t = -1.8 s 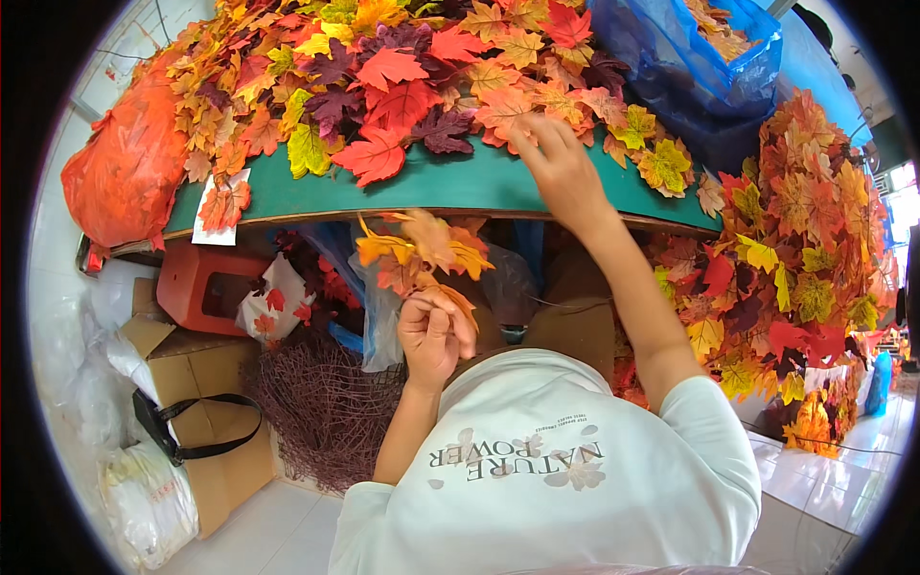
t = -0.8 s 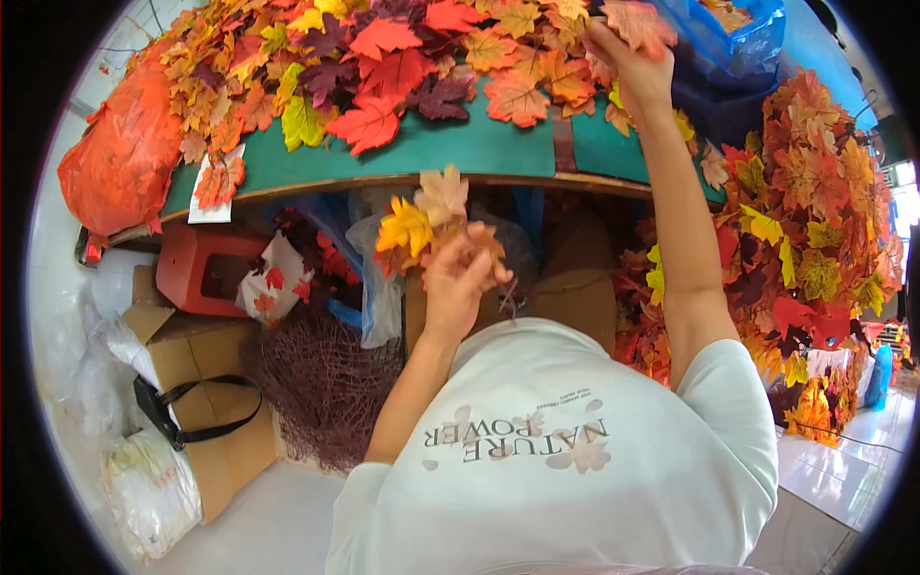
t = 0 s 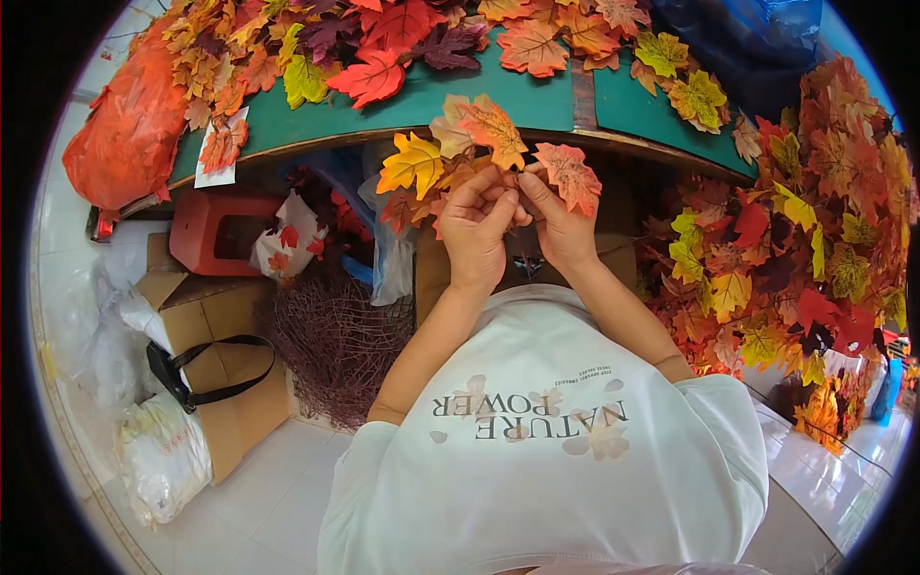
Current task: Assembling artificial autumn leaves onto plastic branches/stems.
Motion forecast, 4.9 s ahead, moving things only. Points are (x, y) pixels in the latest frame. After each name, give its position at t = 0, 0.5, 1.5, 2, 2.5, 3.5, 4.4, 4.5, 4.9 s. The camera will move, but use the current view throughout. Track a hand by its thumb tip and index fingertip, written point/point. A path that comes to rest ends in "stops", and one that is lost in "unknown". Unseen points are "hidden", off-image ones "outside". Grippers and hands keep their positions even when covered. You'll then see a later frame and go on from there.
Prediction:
brown plastic branch with autumn leaves: (463, 170) (463, 168) (435, 212) (423, 204) (437, 195) (439, 190) stops
orange maple leaf sprig: (535, 158) (532, 160) (451, 194) (447, 197) (403, 196) (414, 207) (422, 201) stops
red and purple leaf sprig: hidden hidden hidden hidden (500, 172) (500, 179) (520, 193) stops
left hand: (510, 194)/(500, 168) (513, 193)/(503, 166) (448, 218)/(460, 221) (440, 219)/(438, 209) (476, 216)/(470, 200) (486, 211)/(485, 203) (490, 208)/(484, 176) stops
right hand: (529, 178)/(529, 169) (533, 176)/(531, 169) (435, 53)/(425, 45) outside (502, 191)/(501, 182) (498, 195)/(493, 194) (506, 196)/(499, 195) stops

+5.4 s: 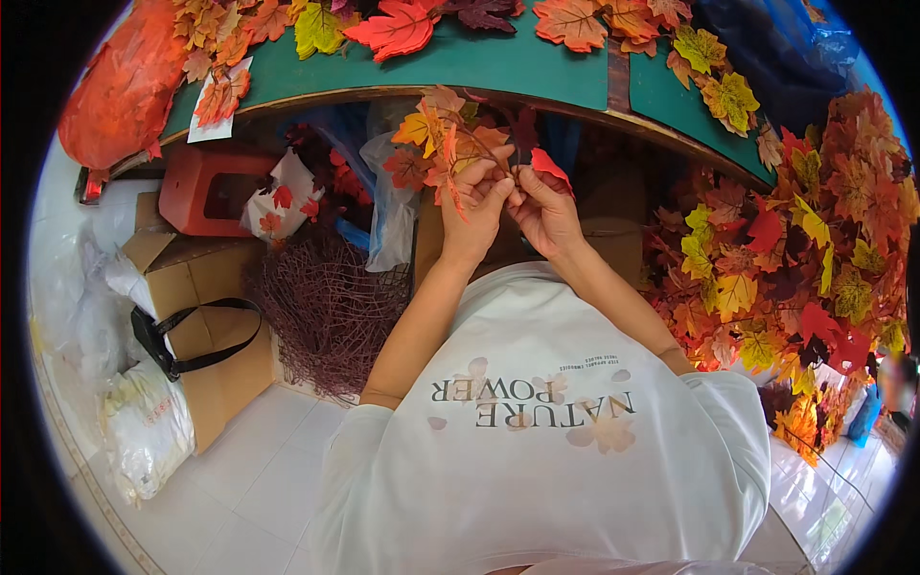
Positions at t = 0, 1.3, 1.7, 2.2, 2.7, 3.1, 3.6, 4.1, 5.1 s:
brown plastic branch with autumn leaves: (460, 149) (467, 146) (438, 159) (448, 138) (451, 146) (461, 148) (462, 161) (473, 153) (473, 154)
orange maple leaf sprig: (446, 162) (455, 167) (388, 166) (395, 145) (396, 159) (407, 161) (415, 166) (415, 152) (422, 165)
red and purple leaf sprig: (542, 161) (543, 159) (476, 137) (481, 129) (483, 140) (496, 149) (505, 152) (510, 144) (532, 130)
yellow-green leaf sprig: (717, 79) (717, 79) (717, 79) (717, 79) (700, 63) (700, 65) (710, 43) (646, 61) (534, 140)
left hand: (511, 181)/(512, 150) (512, 178)/(506, 159) (465, 151)/(465, 149) (465, 158)/(473, 153) (466, 167)/(474, 163) (479, 172)/(488, 169) (494, 184)/(502, 166) (503, 184)/(512, 164) (511, 180)/(511, 168)
right hand: (529, 170)/(520, 169) (526, 173)/(522, 175) (496, 200)/(486, 196) (629, 82)/(627, 72) (700, 69)/(717, 70) (700, 62)/(720, 52) (714, 27)/(728, 19) (664, 38)/(664, 38) (533, 169)/(532, 158)

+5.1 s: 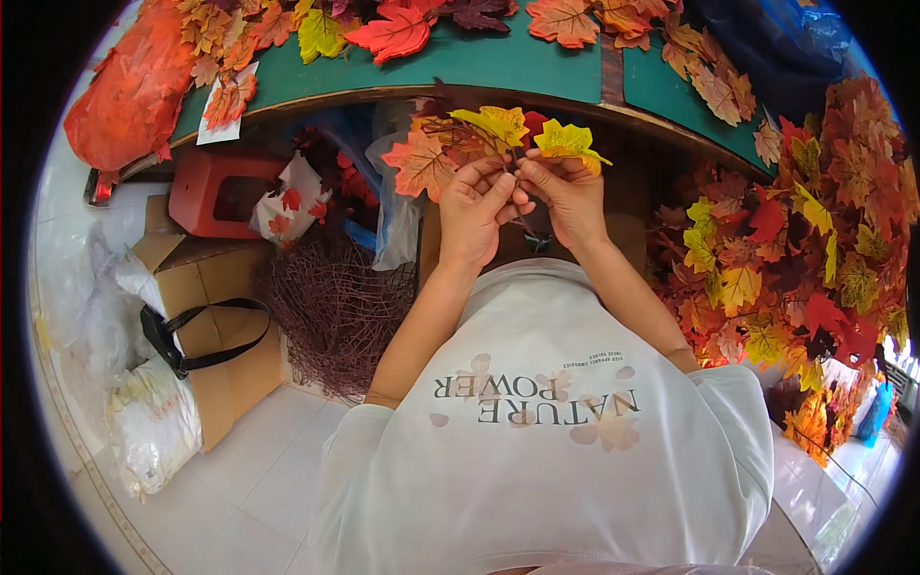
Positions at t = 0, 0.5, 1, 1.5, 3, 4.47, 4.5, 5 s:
brown plastic branch with autumn leaves: (471, 149) (470, 146) (477, 142) (478, 144) (421, 180) (459, 161) (458, 162) (454, 138)
red and purple leaf sprig: (529, 125) (527, 122) (494, 108) (494, 110) (425, 157) (442, 120) (440, 119) hidden
yellow-green leaf sprig: (532, 135) (531, 135) (549, 136) (548, 138) (389, 153) (425, 147) (421, 146) (411, 131)
orange maple leaf sprig: hidden hidden hidden hidden hidden outside outside (569, 110)
left hand: (509, 174)/(510, 162) (512, 170)/(509, 157) (522, 168)/(517, 151) (522, 171)/(517, 153) (474, 181)/(471, 165) (505, 197)/(517, 178) (504, 197)/(516, 177) (533, 161)/(526, 132)
right hand: (531, 163)/(530, 153) (532, 167)/(530, 158) (545, 163)/(541, 157) (542, 165)/(541, 159) (521, 203)/(512, 179) outside outside (566, 126)/(569, 114)

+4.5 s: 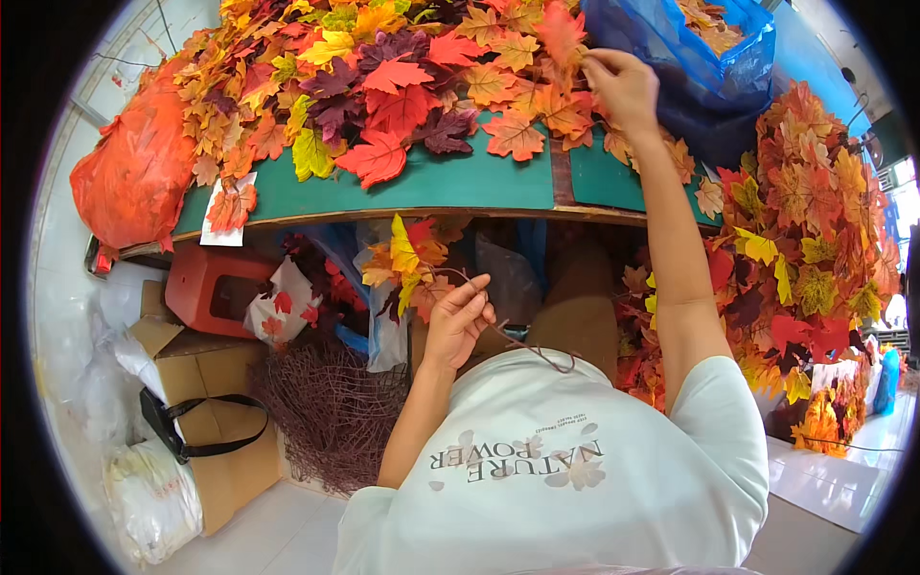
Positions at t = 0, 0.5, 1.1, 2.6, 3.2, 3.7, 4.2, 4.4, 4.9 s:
brown plastic branch with autumn leaves: (438, 272) (433, 252) (438, 255) (408, 273) (419, 279) (425, 269) (445, 270) stops
yellow-green leaf sprig: (405, 259) (397, 248) (396, 249) (371, 261) (375, 260) (379, 275) (403, 263) (406, 252) (408, 254)
orange maple leaf sprig: (561, 46) (527, 217) (515, 240) (458, 256) (439, 264) (435, 238) (468, 235) (472, 226) (472, 228)
red and purple leaf sprig: hidden hidden hidden hidden (392, 119) (559, 205) (536, 246) stops
left hand: (481, 299)/(489, 279) (501, 266)/(493, 240) (501, 270)/(489, 243) (456, 278)/(459, 271) (447, 297)/(449, 283) (469, 281)/(468, 268) (491, 290)/(485, 267) (511, 279)/(498, 247) (515, 280)/(498, 243)
right hand: (585, 59)/(587, 56) (525, 231)/(527, 220) (512, 256)/(514, 243) (483, 269)/(482, 262) (439, 107)/(425, 96) (540, 204)/(531, 203) (525, 259)/(516, 247) (531, 260)/(527, 244) (521, 264)/(520, 251)

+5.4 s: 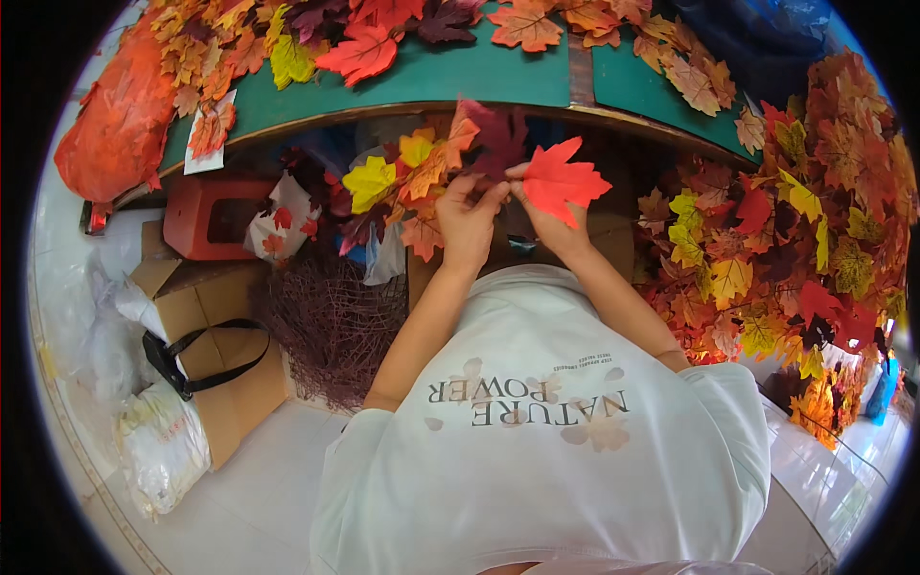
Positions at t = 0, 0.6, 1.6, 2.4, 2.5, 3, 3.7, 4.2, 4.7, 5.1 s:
brown plastic branch with autumn leaves: (431, 180) (412, 174) (416, 191) (411, 179) (410, 179) (412, 174) (415, 175) (420, 174) (411, 172) (405, 167)
yellow-green leaf sprig: (388, 168) (347, 190) (345, 188) (359, 193) (358, 193) (360, 191) (361, 189) (361, 182) (350, 179) (338, 193)
orange maple leaf sprig: (448, 151) (390, 142) (401, 149) hidden hidden hidden hidden hidden hidden hidden
red and purple leaf sprig: (535, 164) (399, 192) (396, 212) (436, 175) (435, 172) (442, 159) (451, 165) (467, 151) (400, 163) (374, 185)
golden yellow leaf sprig: hidden hidden (712, 32) (509, 151) (508, 151) (518, 151) (520, 157) (540, 168) (485, 146) (424, 137)
left hand: (505, 186)/(499, 182) (458, 175)/(456, 160) (455, 199)/(456, 178) (490, 179)/(483, 152) (489, 178)/(482, 152) (497, 178)/(488, 151) (497, 181)/(486, 154) (498, 178)/(495, 164) (467, 163)/(464, 147) (445, 176)/(452, 158)
right hand: (514, 183)/(512, 173) (504, 202)/(493, 174) (711, 39)/(710, 39) (503, 164)/(510, 145) (502, 163)/(510, 146) (508, 161)/(519, 143) (508, 166)/(515, 152) (513, 167)/(520, 152) (500, 170)/(493, 158) (509, 198)/(499, 176)

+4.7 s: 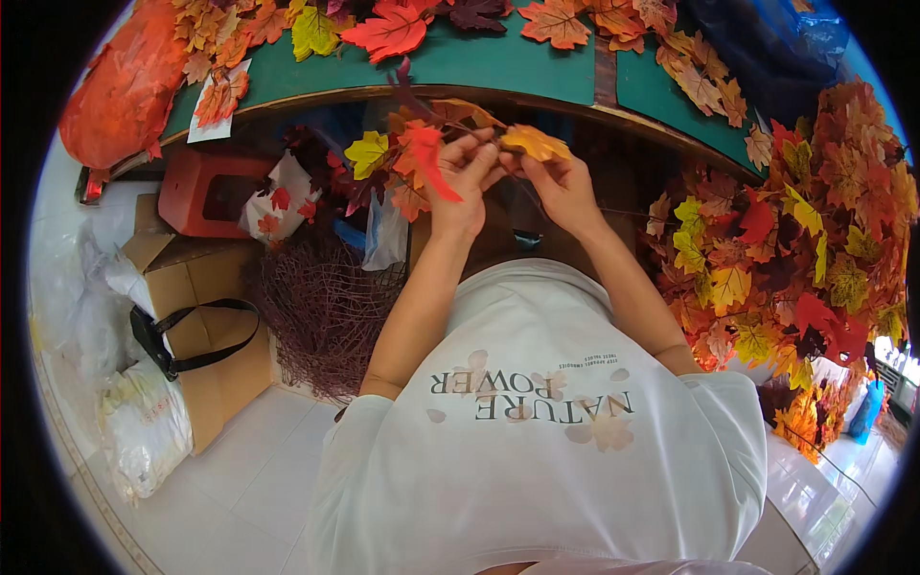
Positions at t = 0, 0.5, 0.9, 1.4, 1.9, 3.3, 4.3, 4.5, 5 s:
brown plastic branch with autumn leaves: (431, 151) (428, 145) (441, 151) (450, 161) (443, 159) (466, 149) (461, 134) (458, 135) (451, 139)
yellow-green leaf sprig: (368, 152) (355, 164) (358, 162) (372, 151) (351, 151) (372, 147) (372, 140) (367, 139) (397, 131)
red and purple leaf sprig: (421, 141) (394, 160) (440, 168) (458, 153) (443, 155) (454, 160) hidden hidden hidden
golden yellow leaf sprig: (510, 132) (450, 116) (451, 126) (427, 133) (420, 125) (433, 119) (418, 137) (411, 121) hidden
orange maple leaf sprig: hidden hidden hidden (610, 2) outside (555, 143) (490, 92) (470, 86) (497, 114)
left hand: (490, 147)/(487, 132) (467, 158)/(476, 141) (500, 175)/(507, 163) (482, 179)/(488, 167) (484, 179)/(487, 162) (522, 171)/(514, 149) (470, 142)/(491, 134) (486, 153)/(494, 138) (453, 151)/(465, 151)
right hand: (523, 157)/(516, 145) (530, 186)/(523, 163) (526, 200)/(516, 164) (557, 108)/(543, 86) (603, 20)/(592, 12) (543, 155)/(548, 141) (528, 167)/(516, 176) (509, 173)/(498, 190) (529, 184)/(520, 155)

